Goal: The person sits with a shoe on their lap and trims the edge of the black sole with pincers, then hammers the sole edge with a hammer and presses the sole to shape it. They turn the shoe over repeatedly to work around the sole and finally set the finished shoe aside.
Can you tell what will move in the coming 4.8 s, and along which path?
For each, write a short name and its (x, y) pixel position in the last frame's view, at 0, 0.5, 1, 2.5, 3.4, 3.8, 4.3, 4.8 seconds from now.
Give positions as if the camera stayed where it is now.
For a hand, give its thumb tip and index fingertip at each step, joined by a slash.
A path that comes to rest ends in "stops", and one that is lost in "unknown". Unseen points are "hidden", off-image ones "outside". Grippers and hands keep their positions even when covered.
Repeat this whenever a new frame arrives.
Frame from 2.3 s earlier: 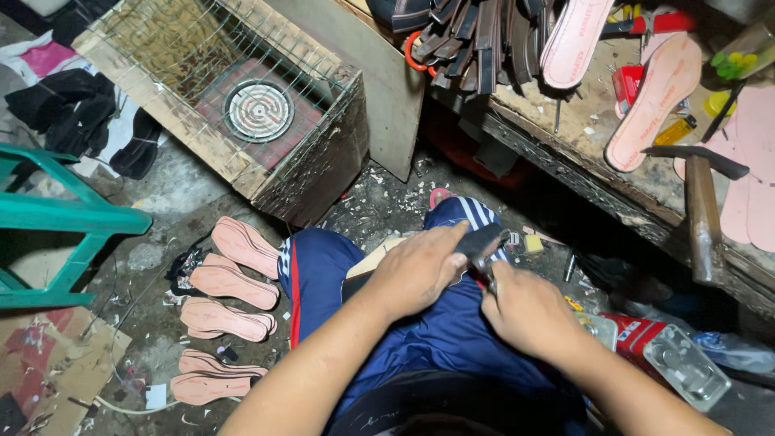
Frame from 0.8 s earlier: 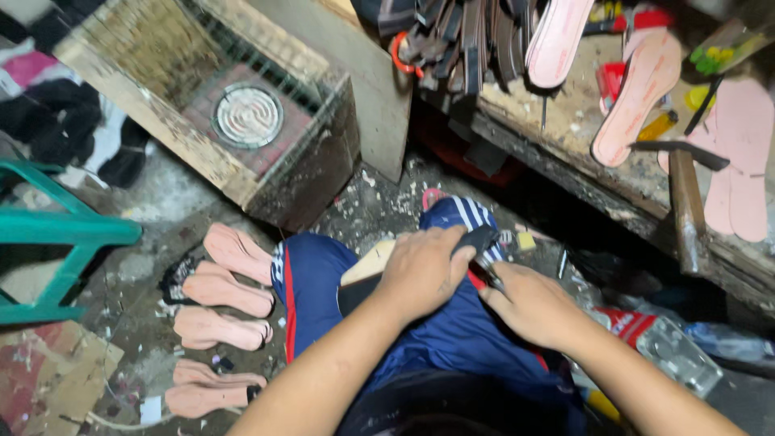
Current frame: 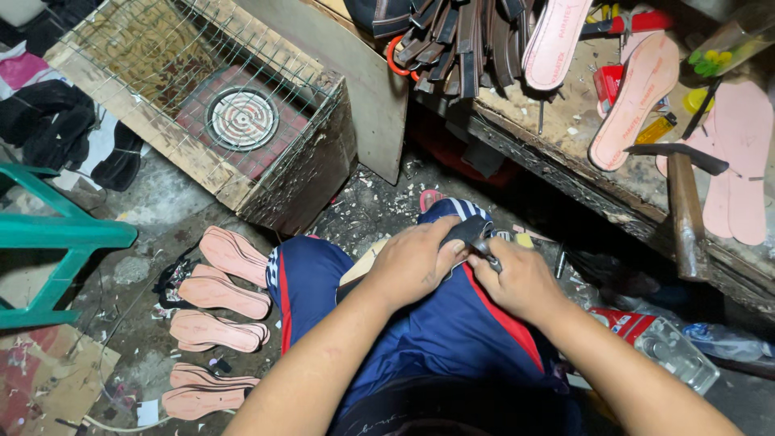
black shoe on a wooden last: (406, 259) (402, 270) (406, 266) (406, 272) (408, 278) stops
metal pincers with grey handles: (490, 259) (501, 277) (498, 267) (495, 270) (503, 273) (499, 269) (492, 269) (490, 277)
left hand: (460, 248)/(454, 220) (467, 258)/(457, 241) (466, 258)/(462, 234) (478, 254)/(468, 243) (484, 265)/(476, 246) stops
right hand: (473, 263)/(484, 257) (497, 289)/(497, 266) (474, 266)/(492, 262) (483, 278)/(497, 268) (499, 288)/(510, 279) (493, 283)/(499, 267) (487, 279)/(495, 267) (484, 284)/(494, 277)

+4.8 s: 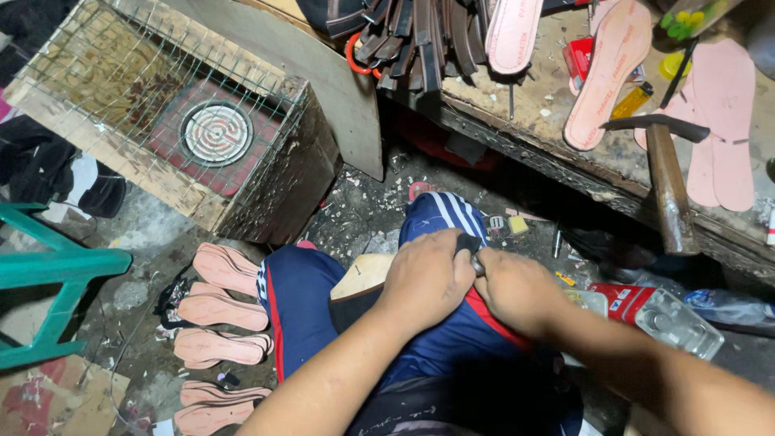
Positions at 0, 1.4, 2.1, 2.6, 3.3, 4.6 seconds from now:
black shoe on a wooden last: (394, 281) (401, 279) (406, 280) (417, 263) stops
metal pincers with grey handles: (481, 268) (487, 270) (488, 277) (488, 282) (492, 266) (476, 346)
left hand: (465, 255)/(458, 236) (465, 266)/(464, 241) (471, 268)/(472, 239) (449, 254)/(463, 242) (458, 261)/(467, 247) (456, 262)/(453, 247)
right hand: (475, 275)/(485, 267) (471, 295)/(480, 271) (431, 360)/(430, 339) (483, 301)/(471, 278) (489, 290)/(496, 269) (459, 370)/(473, 344)

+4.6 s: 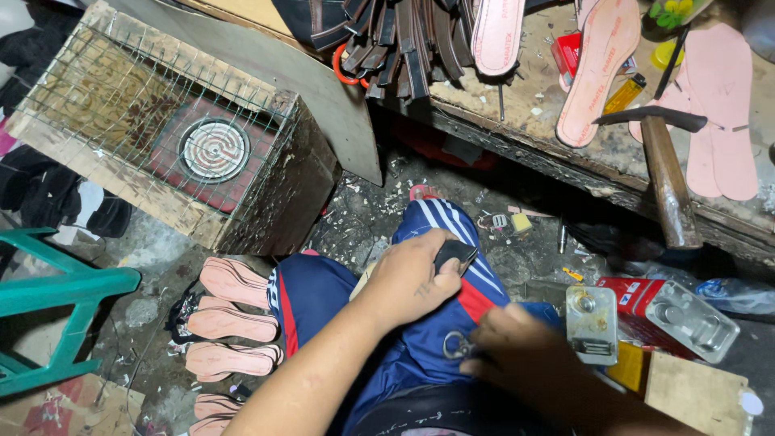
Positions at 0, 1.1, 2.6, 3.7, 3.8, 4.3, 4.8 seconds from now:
black shoe on a wooden last: (418, 272) (416, 283) (400, 279) (359, 276) (329, 265) (277, 269) (298, 295)
metal pincers with grey handles: (480, 350) (484, 346) (484, 346) (484, 346) (484, 346) (485, 332) (367, 342)
wooden-handled hammer: (665, 166) (537, 286) (457, 237) (613, 181) (647, 168) (530, 217) (530, 217)
left hand: (455, 266)/(451, 250) (447, 264)/(459, 258) (350, 186)/(410, 193) (347, 238)/(346, 204) (321, 244)/(314, 205) (273, 251)/(256, 226) (327, 298)/(312, 256)
right hand: (464, 374)/(477, 347) (511, 299)/(518, 273) (457, 271)/(479, 254) (638, 196)/(671, 174) (653, 178)/(681, 169) (492, 343)/(488, 282) (396, 336)/(363, 314)

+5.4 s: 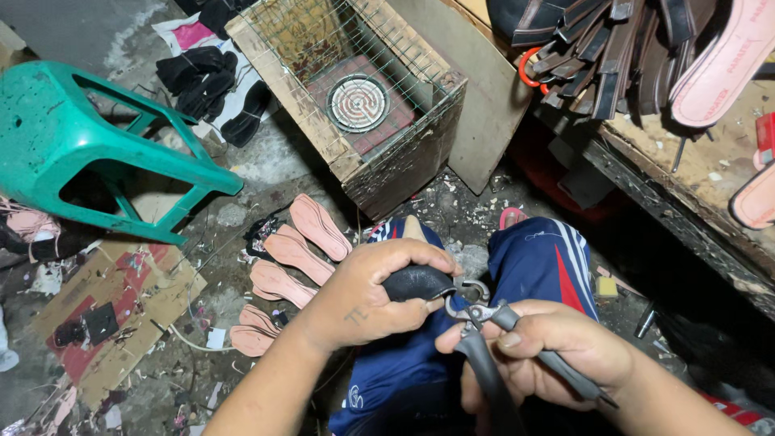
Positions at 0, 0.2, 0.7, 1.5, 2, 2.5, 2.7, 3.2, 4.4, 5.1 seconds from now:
black shoe on a wooden last: (415, 276) (421, 289) (433, 245) (413, 258) (409, 254) (432, 282) (443, 300) (427, 257) (398, 245) (417, 254)
metal pincers with grey handles: (496, 339) (494, 340) (476, 290) (475, 296) (470, 283) (502, 317) (542, 348) (463, 278) (433, 262) (454, 300)
left hand: (432, 307)/(446, 270) (426, 322)/(449, 285) (456, 253)/(448, 219) (436, 278)/(441, 243) (422, 267)/(417, 223) (453, 301)/(462, 254) (464, 328)/(488, 285) (423, 273)/(422, 225) (418, 273)/(397, 209) (425, 253)/(429, 222)
right hand: (506, 340)/(441, 343) (494, 375)/(458, 371) (458, 283)/(448, 288) (452, 311)/(446, 314) (450, 290)/(435, 280) (499, 333)/(475, 325) (540, 357)/(528, 370) (435, 274)/(436, 264) (433, 271)/(444, 244) (443, 307)/(454, 281)

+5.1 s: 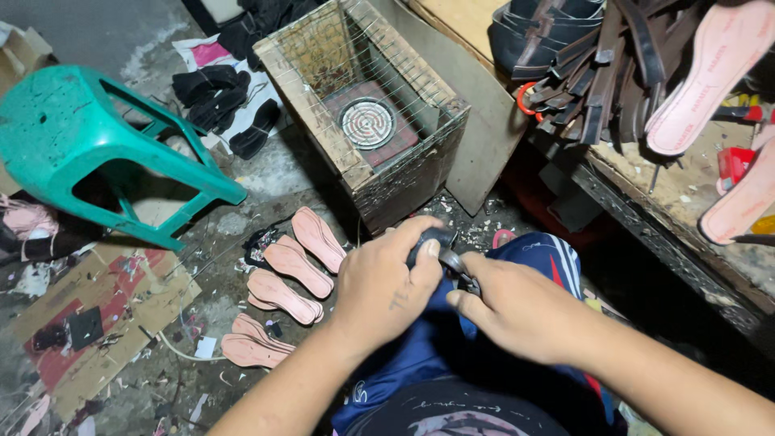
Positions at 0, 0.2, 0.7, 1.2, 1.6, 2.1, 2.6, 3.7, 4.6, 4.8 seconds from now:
black shoe on a wooden last: (426, 248) (440, 251) (434, 254) (432, 260) (428, 258) (432, 255) (427, 260) (422, 254) (427, 265) (424, 258)
metal pincers with grey handles: (464, 276) (479, 277) (477, 275) (469, 309) (466, 295) (464, 283) (466, 321) (450, 294) (468, 305) (452, 300)
left hand: (434, 247)/(437, 221) (446, 262)/(446, 231) (440, 264)/(440, 238) (431, 266)/(439, 233) (433, 266)/(432, 241) (440, 264)/(436, 238) (431, 271)/(434, 241) (428, 254)/(432, 234) (433, 282)/(430, 256) (430, 270)/(428, 244)
right hand: (446, 300)/(455, 279) (486, 302)/(481, 266) (467, 285)/(479, 272) (455, 352)/(464, 313) (461, 320)/(452, 284) (449, 286)/(461, 273) (452, 348)/(456, 336) (440, 311)/(453, 288) (455, 320)/(448, 313) (433, 307)/(442, 295)

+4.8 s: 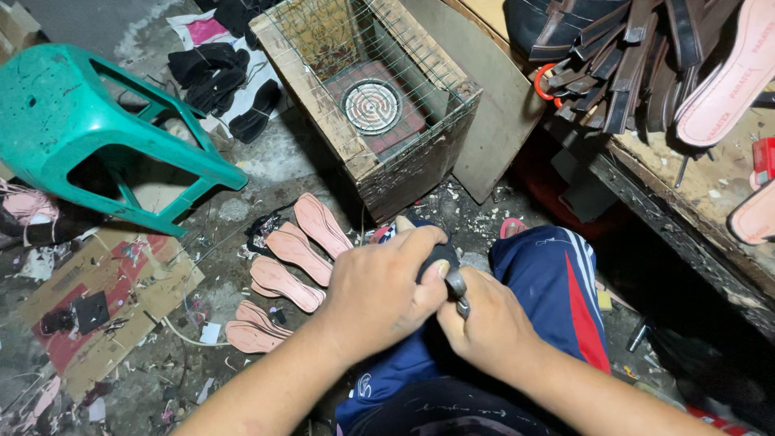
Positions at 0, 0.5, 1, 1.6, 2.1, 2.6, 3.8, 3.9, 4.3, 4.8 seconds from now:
black shoe on a wooden last: (434, 259) (426, 268) (423, 267) (428, 268) (449, 263) (451, 255) (456, 271) stops
metal pincers with grey handles: (461, 300) (462, 306) (454, 298) (464, 316) (440, 308) (465, 319) (469, 314) (464, 310) (439, 312) (455, 331)
left hand: (440, 273)/(437, 243) (426, 273)/(424, 253) (420, 275)/(418, 254) (424, 291)/(421, 265) (424, 276)/(420, 249) (424, 259)/(435, 220) (439, 293)/(439, 267) (436, 286)/(438, 260) (423, 283)/(430, 261) (422, 286)/(427, 259)
right hand: (441, 307)/(450, 295) (452, 332)/(440, 330) (441, 322)/(439, 315) (427, 325)/(449, 352) (437, 327)/(453, 312) (448, 340)/(436, 321) (464, 326)/(468, 307) (449, 310)/(457, 294) (442, 339)/(454, 315) (461, 347)/(441, 307)

